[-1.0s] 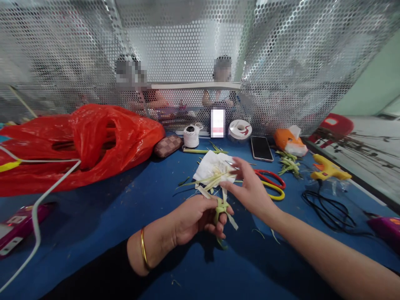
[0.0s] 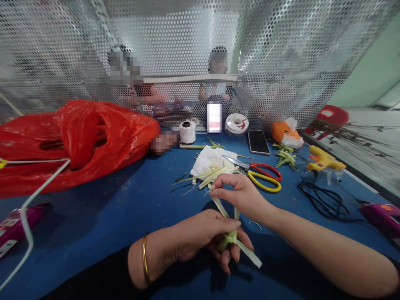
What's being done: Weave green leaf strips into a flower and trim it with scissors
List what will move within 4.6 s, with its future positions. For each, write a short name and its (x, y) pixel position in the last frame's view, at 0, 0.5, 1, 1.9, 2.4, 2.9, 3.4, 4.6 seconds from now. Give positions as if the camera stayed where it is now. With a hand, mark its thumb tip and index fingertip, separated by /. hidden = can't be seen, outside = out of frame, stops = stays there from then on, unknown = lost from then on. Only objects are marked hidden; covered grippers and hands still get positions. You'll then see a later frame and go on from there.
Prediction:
woven green leaf-strip flower: (231, 238) (201, 177) (203, 175) (204, 181) (205, 182) (212, 193) (219, 204) (228, 221)
left hand: (242, 223)/(255, 252) (198, 168)/(210, 170) (209, 179)/(213, 169) (219, 186)/(215, 180) (215, 180)/(213, 180) (217, 179)/(223, 194) (227, 203)/(229, 214) (237, 220)/(236, 230)
right hand: (210, 193)/(215, 196) (214, 187)/(211, 184) (205, 197)/(209, 210) (213, 186)/(221, 199) (220, 196)/(233, 207) (218, 173)/(220, 183) (220, 175)/(224, 182) (215, 192)/(221, 198)

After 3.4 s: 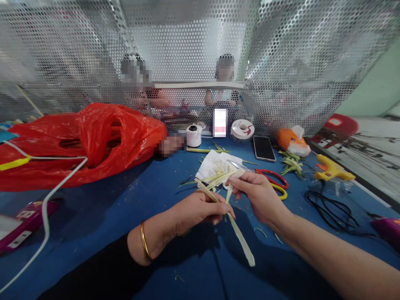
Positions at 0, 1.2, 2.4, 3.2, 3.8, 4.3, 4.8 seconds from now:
woven green leaf-strip flower: (225, 208) (234, 225) (217, 182) (216, 184) (213, 185) (214, 187) (215, 189)
left hand: (234, 207)/(235, 218) (243, 224)/(242, 235) (223, 187)/(219, 178) (222, 187)/(218, 177) (224, 187)/(221, 186) (222, 188)/(222, 188) (217, 175)/(223, 187)
right hand: (227, 179)/(230, 186) (222, 195)/(227, 202) (216, 199)/(221, 213) (213, 206)/(221, 223) (220, 194)/(228, 209) (221, 204)/(232, 221) (225, 177)/(225, 196)

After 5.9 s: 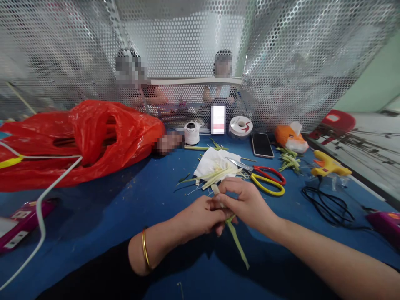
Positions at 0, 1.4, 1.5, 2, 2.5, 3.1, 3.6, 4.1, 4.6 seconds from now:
woven green leaf-strip flower: (227, 217) (214, 182) (214, 182) (208, 174) (212, 182) (212, 182) (210, 182) (214, 185) (216, 185)
left hand: (234, 213)/(236, 227) (221, 182)/(222, 177) (221, 184)/(222, 178) (211, 177)/(214, 168) (211, 176)/(218, 179) (217, 181)/(214, 179) (215, 181)/(211, 180) (220, 183)/(214, 183) (219, 188)/(215, 186)
right hand: (216, 194)/(223, 206) (215, 199)/(218, 214) (214, 201)/(219, 216) (215, 195)/(221, 211) (221, 184)/(216, 187) (224, 183)/(224, 195) (222, 184)/(224, 194) (222, 185)/(219, 187) (226, 192)/(226, 188)

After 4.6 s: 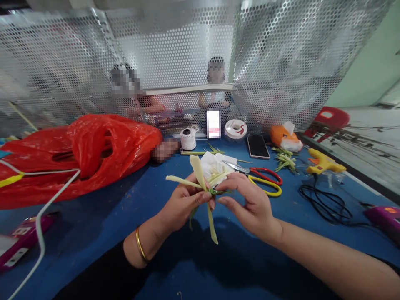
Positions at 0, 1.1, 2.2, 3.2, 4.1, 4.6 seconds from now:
woven green leaf-strip flower: (209, 191) (209, 190) (205, 189) (220, 213) (221, 220) (217, 180)
left hand: (212, 193)/(209, 191) (215, 188)/(208, 194) (214, 189)/(209, 186) (228, 214)/(224, 214) (230, 221)/(229, 226) (215, 200)/(216, 176)
right hand: (219, 197)/(219, 193) (217, 192)/(213, 193) (212, 201)/(221, 215) (217, 188)/(220, 195) (214, 197)/(213, 202) (223, 178)/(222, 184)

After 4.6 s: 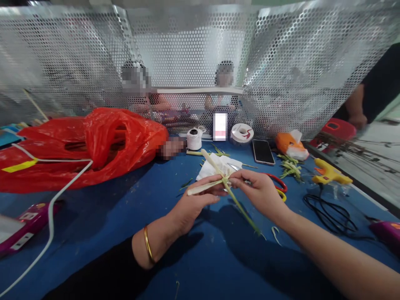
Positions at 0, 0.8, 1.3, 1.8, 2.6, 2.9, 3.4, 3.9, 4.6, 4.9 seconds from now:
woven green leaf-strip flower: (225, 181) (221, 190) (226, 176) (220, 202) (231, 199) (230, 199) (227, 212) (210, 194) (213, 198) (214, 197)
left hand: (223, 200)/(224, 177) (222, 188)/(223, 185) (209, 180)/(208, 171) (236, 200)/(236, 198) (232, 210)/(244, 199) (227, 204)/(241, 196) (237, 213)/(240, 213) (219, 189)/(222, 190) (224, 192)/(228, 193) (226, 193)/(227, 192)
right hand: (231, 180)/(229, 185) (233, 179)/(229, 176) (240, 175)/(233, 180) (233, 193)/(226, 197) (236, 178)/(241, 184) (236, 180)/(239, 183) (231, 190)/(234, 192) (221, 212)/(219, 218) (208, 226)/(201, 222) (210, 222)/(201, 217)

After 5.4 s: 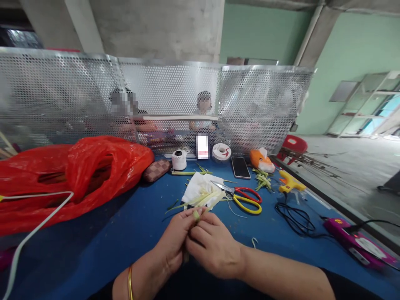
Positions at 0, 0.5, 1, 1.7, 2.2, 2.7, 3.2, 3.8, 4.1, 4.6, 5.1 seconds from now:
woven green leaf-strip flower: (196, 215) (195, 218) (194, 215) (196, 220) (199, 222) (201, 224) stops
left hand: (210, 211)/(211, 211) (204, 208)/(205, 212) (195, 210)/(200, 210) (200, 215)/(203, 215) (206, 215)/(207, 219) (206, 215)/(210, 222) (202, 218)/(201, 221) (201, 221)/(204, 218) (200, 222)/(205, 220) (202, 219)/(207, 220) (199, 219)/(206, 219)
right hand: (190, 243)/(186, 245) (210, 210)/(208, 216) (210, 223)/(204, 224) (206, 228)/(200, 231) (205, 219)/(209, 224) (202, 216)/(206, 219) (206, 219)/(203, 222) (206, 218)/(200, 219) (204, 219)/(207, 226) (208, 219)/(214, 227) (208, 217)/(215, 227)

